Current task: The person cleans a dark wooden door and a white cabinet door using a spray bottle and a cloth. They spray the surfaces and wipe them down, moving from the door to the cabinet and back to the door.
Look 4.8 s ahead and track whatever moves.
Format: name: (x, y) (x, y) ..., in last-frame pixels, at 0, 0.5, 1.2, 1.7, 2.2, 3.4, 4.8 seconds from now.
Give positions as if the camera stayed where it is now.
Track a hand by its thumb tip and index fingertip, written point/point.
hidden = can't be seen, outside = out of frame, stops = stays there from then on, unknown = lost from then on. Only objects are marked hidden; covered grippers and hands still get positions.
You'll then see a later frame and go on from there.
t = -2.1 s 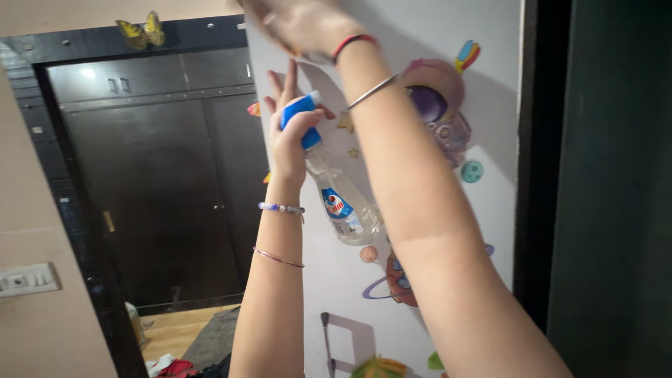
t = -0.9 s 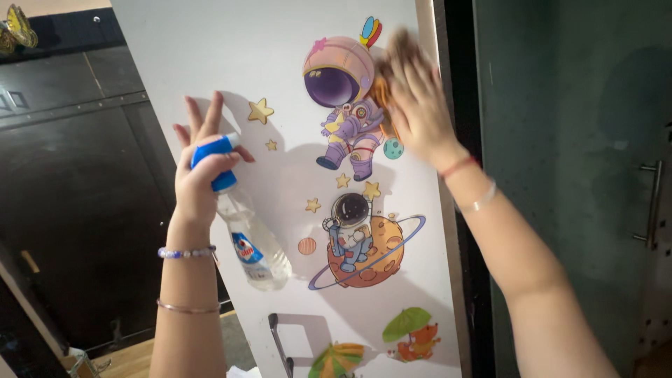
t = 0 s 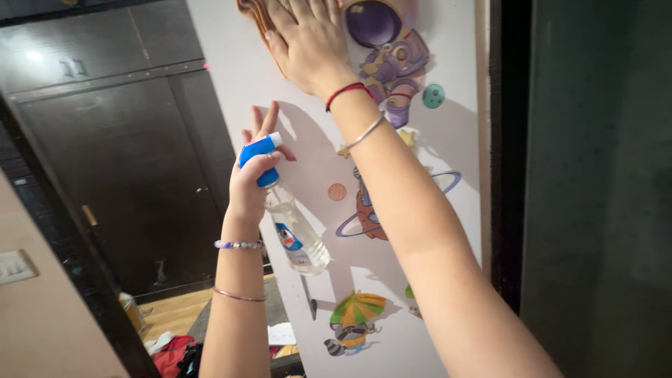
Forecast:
clear spray bottle with blue nozzle: (285, 217) (246, 281) outside outside (355, 367) outside outside
orange and beige cloth: (262, 19) (294, 173) (326, 232) (332, 274) (314, 251) (447, 204) outside
left hand: (271, 157)/(286, 133) (235, 233)/(252, 234) (313, 342)/(320, 328) (332, 351)/(336, 338) (354, 334)/(349, 323) outside/(396, 375) outside
right hand: (275, 41)/outside (309, 181)/(288, 161) (338, 245)/(317, 216) (346, 285)/(325, 263) (329, 264)/(311, 240) (448, 217)/(450, 186) outside

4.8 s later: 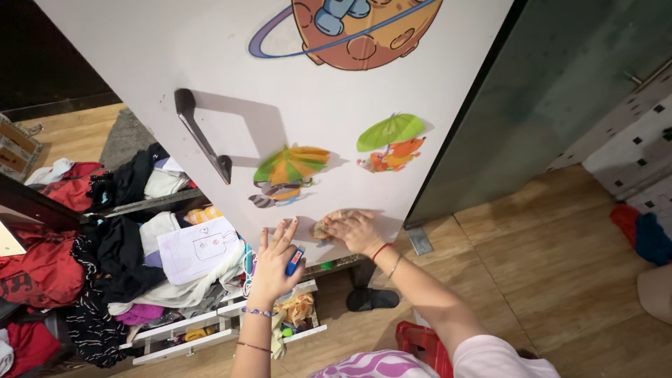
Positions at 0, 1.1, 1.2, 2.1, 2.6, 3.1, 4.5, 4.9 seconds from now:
clear spray bottle with blue nozzle: (293, 268) (282, 281) (280, 281) (257, 286) (260, 262) (263, 268) (269, 293) (271, 287)
orange and beige cloth: (334, 226) (317, 216) (288, 219) (56, 66) outside (240, 129) (135, 138) (102, 93)
left hand: (301, 262)/(295, 257) (291, 273)/(283, 270) (289, 277)/(281, 273) (270, 231)/(254, 205) (264, 230)/(254, 225) (268, 233)/(257, 230) (275, 249)/(262, 225) (276, 257)/(262, 239)
right hand: (333, 232)/(321, 221) (305, 229)/(299, 210) (288, 234)/(273, 217) (65, 115)/(27, 26) outside (255, 144)/(224, 110) (151, 167)/(125, 122) (136, 147)/(104, 95)

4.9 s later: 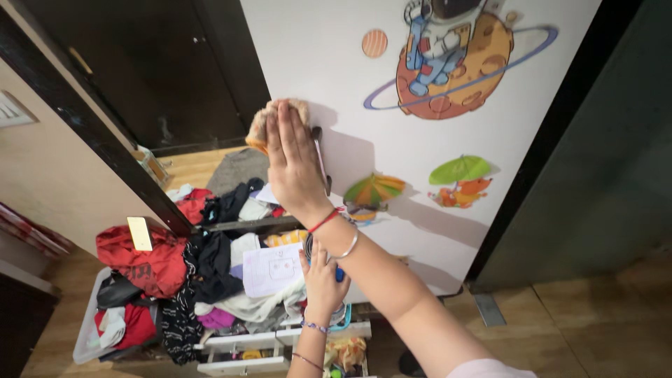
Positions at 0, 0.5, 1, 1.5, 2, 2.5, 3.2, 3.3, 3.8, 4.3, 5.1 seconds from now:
clear spray bottle with blue nozzle: (340, 299) (344, 293) (346, 288) (340, 303) (343, 301) (347, 304) (352, 306) (355, 306) (353, 303) (356, 301) (362, 301)
orange and beige cloth: (273, 126) (342, 195) (344, 194) (341, 257) (330, 255) (346, 259) (429, 275) (424, 282) (466, 243) (481, 223) (504, 230)
left hand: (347, 273)/(338, 255) (349, 281)/(340, 275) (353, 278)/(343, 272) (346, 296)/(337, 293) (351, 295)/(341, 289) (356, 298)/(346, 292) (360, 305)/(352, 294) (361, 305)/(352, 294) (360, 298)/(352, 292) (364, 297)/(354, 291) (367, 295)/(357, 293)
right hand: (279, 162)/(276, 127) (333, 213)/(340, 187) (335, 210)/(339, 182) (347, 266)/(332, 251) (331, 264)/(316, 253) (342, 270)/(334, 256) (415, 275)/(434, 258) (409, 282)/(433, 267) (447, 246)/(475, 234) (476, 232)/(512, 213) (478, 236)/(521, 228)

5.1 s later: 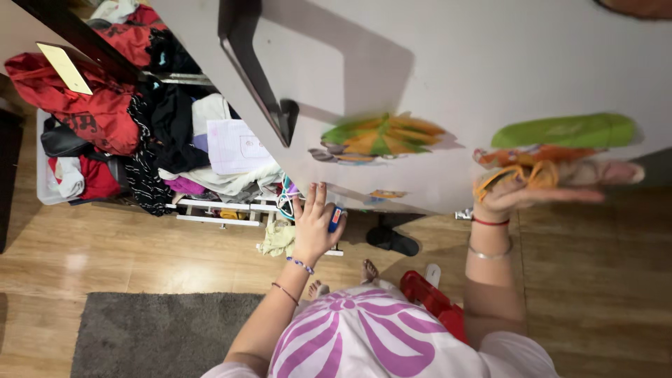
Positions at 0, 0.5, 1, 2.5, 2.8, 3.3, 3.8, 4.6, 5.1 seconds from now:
clear spray bottle with blue nozzle: (335, 219) (329, 218) (323, 219) (310, 229) (293, 232) (300, 230) (301, 227) (314, 228) (316, 225)
orange and beige cloth: (541, 175) (438, 205) (427, 212) (345, 193) (335, 176) (333, 198) (329, 198) (343, 198) (448, 185)
left hand: (342, 215)/(332, 209) (339, 215)/(329, 204) (333, 216)/(324, 204) (318, 229)/(310, 219) (306, 231)/(298, 213) (311, 223)/(309, 210) (308, 219)/(305, 206) (322, 223)/(318, 212) (323, 220)/(323, 209)
right hand: (502, 173)/(565, 180) (425, 195)/(449, 183) (408, 203)/(431, 190) (330, 196)/(323, 190) (312, 190)/(319, 168) (330, 203)/(320, 191) (327, 204)/(316, 194) (324, 203)/(355, 192) (423, 191)/(456, 187)

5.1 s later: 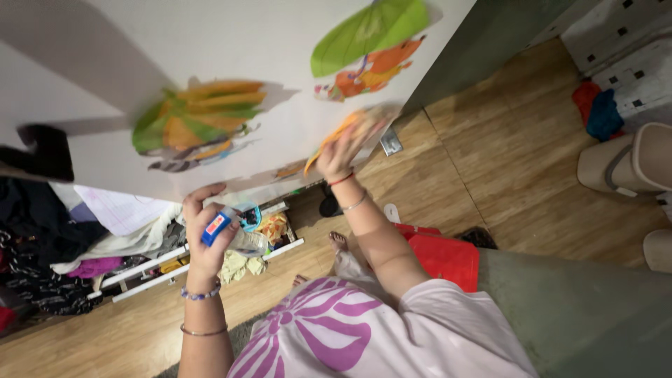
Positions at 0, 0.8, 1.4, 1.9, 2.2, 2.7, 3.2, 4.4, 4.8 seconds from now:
clear spray bottle with blue nozzle: (234, 235) (222, 246) (214, 243) (200, 271) (192, 286) (212, 266) (209, 257) (231, 263) (223, 289)
orange and beige cloth: (344, 134) (261, 158) (250, 157) (189, 166) (212, 211) outside (118, 161) (23, 266) (133, 171)
white cabinet door with cartoon stickers: (247, 58) (247, 58) (247, 58) (247, 58) (247, 58) (247, 58) (247, 58) outside outside
left hand: (238, 227)/(233, 217) (219, 235)/(219, 225) (206, 232)/(209, 222) (190, 261)/(190, 249) (186, 274)/(183, 261) (208, 250)/(207, 236) (201, 236)/(198, 227) (227, 237)/(222, 219) (219, 269)/(215, 260)
right hand: (328, 150)/(351, 132) (243, 179)/(248, 154) (222, 185)/(215, 163) (190, 192)/(164, 175) (223, 230)/(202, 226) (280, 23)/outside (183, 164)/(86, 158) (72, 279)/(23, 275) (144, 206)/(123, 201)

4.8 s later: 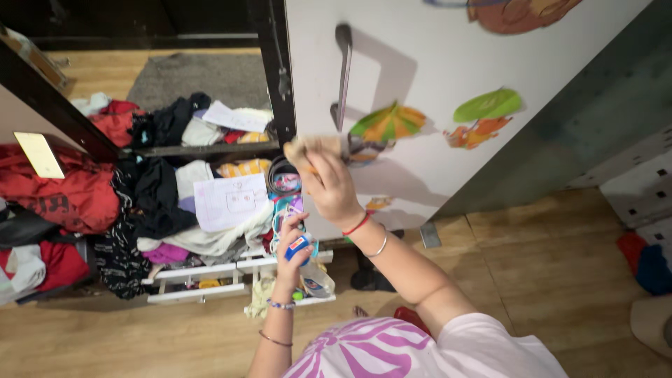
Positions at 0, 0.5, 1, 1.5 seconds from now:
clear spray bottle with blue nozzle: (309, 269) (295, 294) (304, 302) outside
orange and beige cloth: (313, 151) (431, 170) (323, 276) (278, 320)
white cabinet door with cartoon stickers: (436, 73) (410, 131) (396, 128) (396, 128)
left hand: (312, 251)/(309, 244) (297, 281)/(296, 273) (304, 292)/(308, 279) (278, 363)/(261, 370)
right hand: (304, 176)/(301, 166) (422, 193)/(428, 182) (329, 275)/(316, 268) (277, 298)/(256, 292)

